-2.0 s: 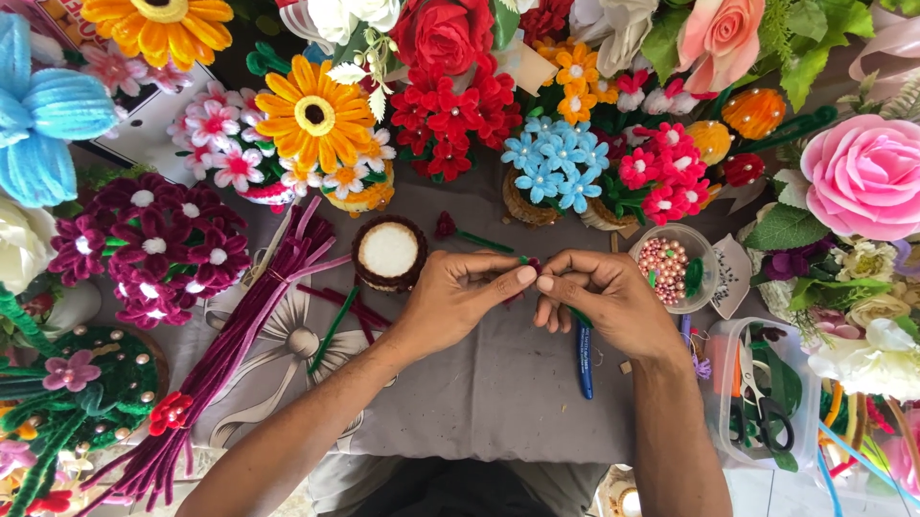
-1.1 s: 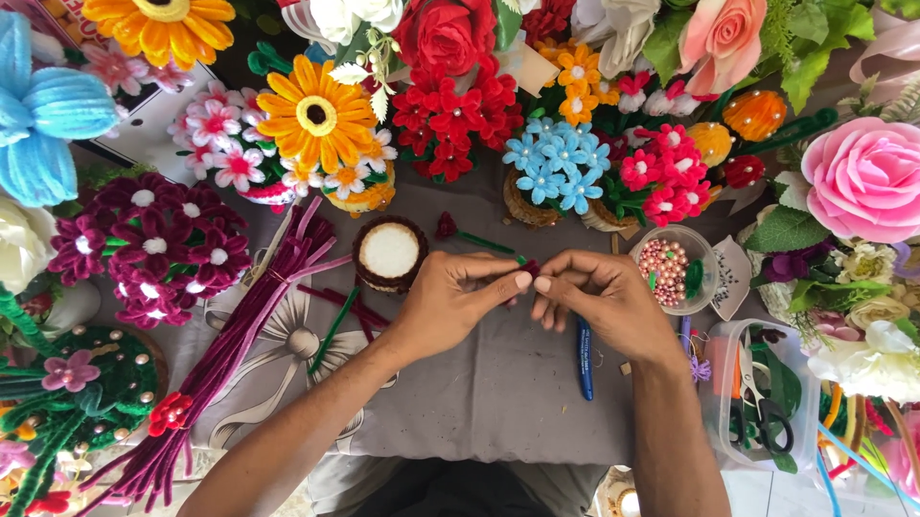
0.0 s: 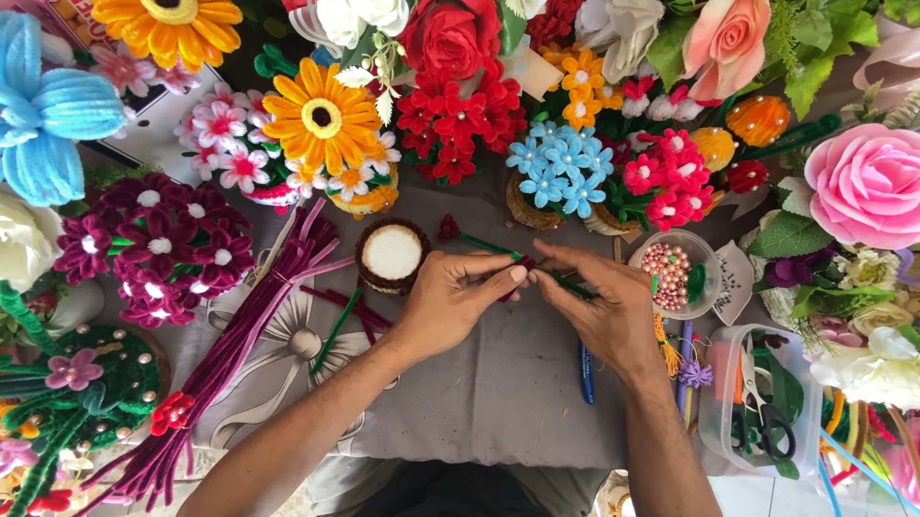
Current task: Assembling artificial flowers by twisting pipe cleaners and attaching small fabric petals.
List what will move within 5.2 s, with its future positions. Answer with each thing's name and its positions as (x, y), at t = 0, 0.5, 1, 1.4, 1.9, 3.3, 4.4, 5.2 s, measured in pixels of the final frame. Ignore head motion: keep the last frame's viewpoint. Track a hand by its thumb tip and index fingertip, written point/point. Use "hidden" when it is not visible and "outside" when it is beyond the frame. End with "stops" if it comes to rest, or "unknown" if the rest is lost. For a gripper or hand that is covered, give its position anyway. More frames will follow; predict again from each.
maroon pipe-cleaner flower with green stem: (528, 266) (526, 263) (522, 266) (517, 267) (518, 265) (522, 265) (517, 284) (518, 287)
left hand: (523, 274)/(525, 256) (522, 271)/(524, 257) (519, 269)/(527, 261) (512, 272)/(528, 262) (509, 273)/(526, 260) (513, 265)/(525, 264) (506, 283)/(524, 280) (511, 284)/(519, 290)
right hand: (533, 274)/(533, 249) (529, 271)/(524, 256) (530, 271)/(518, 262) (522, 272)/(517, 270) (529, 269)/(522, 258) (528, 274)/(519, 261) (516, 293)/(515, 273) (514, 297)/(515, 283)

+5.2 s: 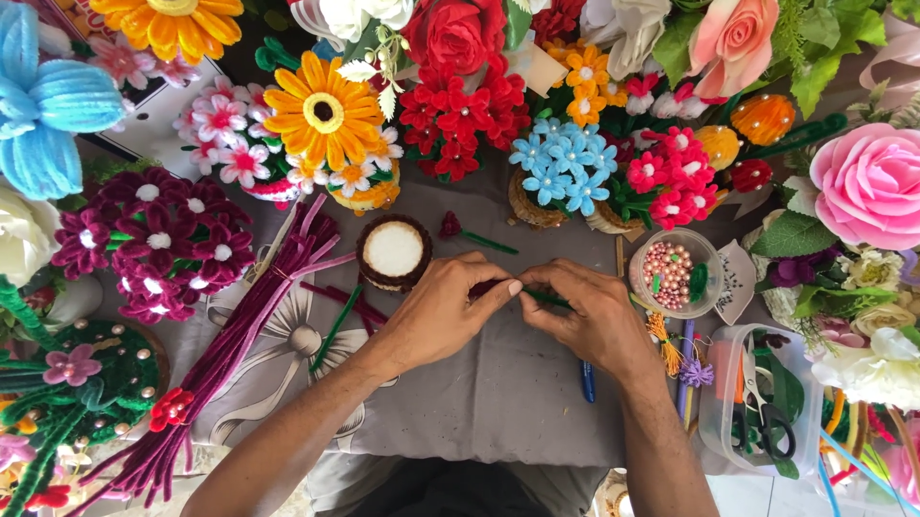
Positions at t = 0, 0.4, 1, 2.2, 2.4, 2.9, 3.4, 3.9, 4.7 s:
maroon pipe-cleaner flower with green stem: (519, 286) (515, 288) (511, 289) (498, 289) (499, 294) (505, 305) (499, 322) (502, 318) (508, 320)
left hand: (513, 283)/(521, 288) (505, 284)/(513, 293) (506, 285)/(514, 296) (489, 279)/(485, 321) (498, 293)/(494, 309) (500, 304)/(486, 344) (511, 296)/(501, 348) (496, 315)/(489, 339) (503, 321)/(494, 339)
right hand: (515, 295)/(516, 281) (514, 298)/(513, 285) (522, 295)/(514, 288) (507, 293)/(504, 292) (506, 296)/(502, 293) (510, 306)/(510, 301) (518, 318)/(520, 326) (510, 321)/(511, 323) (515, 322)/(511, 326)

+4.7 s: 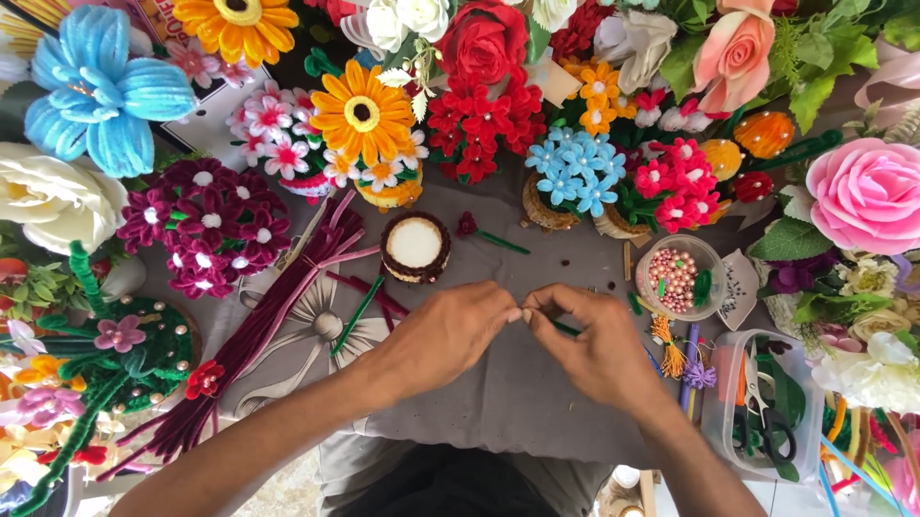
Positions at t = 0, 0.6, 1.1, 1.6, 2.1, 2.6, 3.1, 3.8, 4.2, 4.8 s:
left hand: (516, 310)/(506, 328) (506, 300)/(503, 327) (508, 304)/(503, 334) (500, 308)/(499, 336) (508, 308)/(502, 329) (501, 301)/(500, 325) (504, 310)/(483, 339) (501, 308)/(495, 328) (504, 312)/(497, 337) (500, 295)/(484, 323)
right hand: (527, 312)/(523, 316) (530, 311)/(519, 307) (520, 313)/(512, 305) (522, 319)/(511, 318) (530, 322)/(519, 320) (518, 306)/(512, 303) (514, 322)/(509, 332) (519, 321)/(512, 322) (517, 316)/(509, 312) (515, 307)/(511, 314)

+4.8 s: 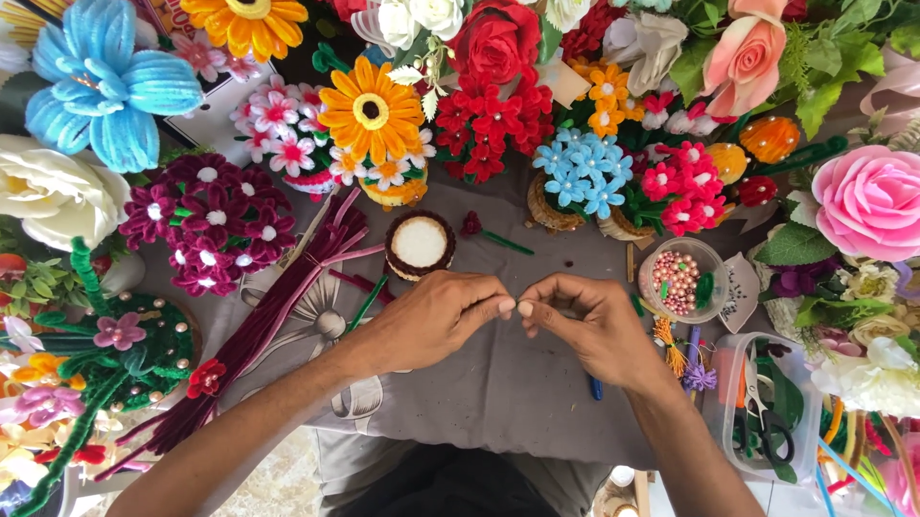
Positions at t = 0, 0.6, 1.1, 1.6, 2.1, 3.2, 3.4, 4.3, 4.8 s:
maroon pipe-cleaner flower with green stem: (516, 304) (510, 303) (510, 301) (510, 304) (537, 280) (527, 281) (526, 280) (528, 274) (529, 265)
left hand: (508, 295)/(491, 323) (504, 288)/(477, 325) (502, 290)/(479, 327) (504, 294)/(475, 330) (515, 306)/(511, 236) (536, 279)/(537, 272) (531, 274)/(531, 272) (529, 281)/(527, 289) (535, 277)/(536, 281)
right hand: (522, 307)/(517, 314) (519, 308)/(513, 302) (522, 306)/(516, 303) (522, 307)/(516, 305) (543, 289)/(540, 280) (529, 297)/(518, 307) (529, 296)/(518, 307) (534, 291)/(530, 292) (542, 287)/(542, 283)

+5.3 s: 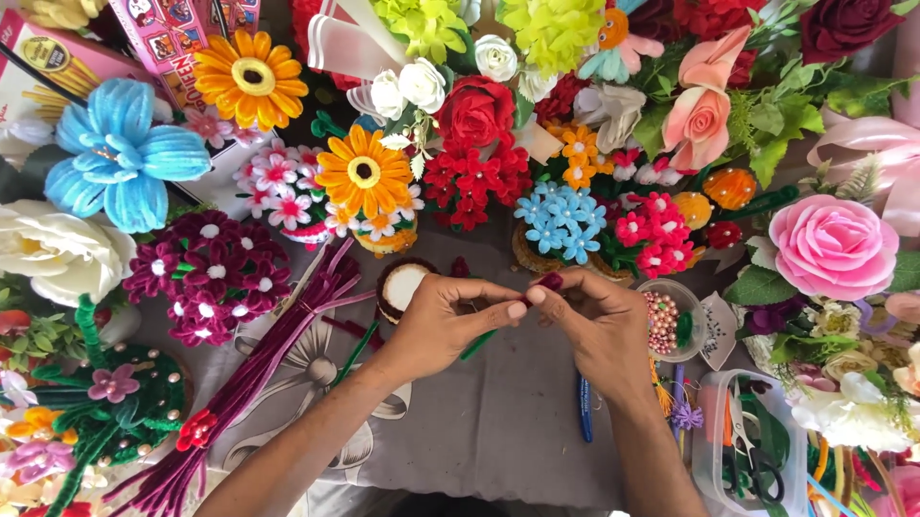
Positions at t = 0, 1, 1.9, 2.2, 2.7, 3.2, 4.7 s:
maroon pipe-cleaner flower with green stem: (528, 299) (516, 284) (512, 292) (515, 296) (512, 294) (513, 298) (528, 304)
left hand: (527, 305)/(528, 301) (509, 295)/(510, 291) (504, 305)/(504, 293) (508, 309)/(508, 296) (504, 305)/(507, 293) (507, 310)/(510, 299) (516, 307)/(526, 292)
right hand: (532, 292)/(535, 290) (555, 299)/(570, 279) (536, 295)/(539, 281) (533, 288)/(537, 282) (528, 299)/(529, 291) (521, 305)/(519, 299) (542, 300)/(546, 298)

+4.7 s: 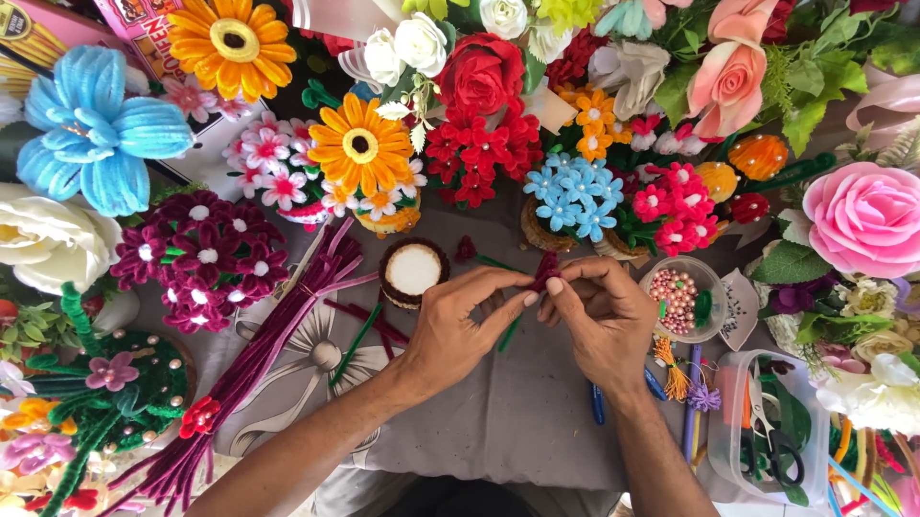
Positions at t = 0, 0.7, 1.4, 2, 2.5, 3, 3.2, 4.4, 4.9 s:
maroon pipe-cleaner flower with green stem: (539, 286) (525, 279) (508, 269) (525, 281) (527, 277) (525, 282) (523, 287) (527, 286) (533, 290)
left hand: (527, 290)/(537, 273) (517, 279)/(519, 271) (498, 264)/(496, 259) (511, 278)/(518, 276) (512, 281)/(513, 275) (517, 282)/(523, 274) (516, 283)/(521, 275) (520, 282)/(520, 275) (523, 290)/(536, 279)
right hand: (554, 281)/(558, 279) (558, 284)/(561, 284) (539, 298)/(545, 300) (525, 295)/(525, 273) (538, 283)/(533, 271) (532, 288)/(529, 275) (520, 301)/(521, 271) stops

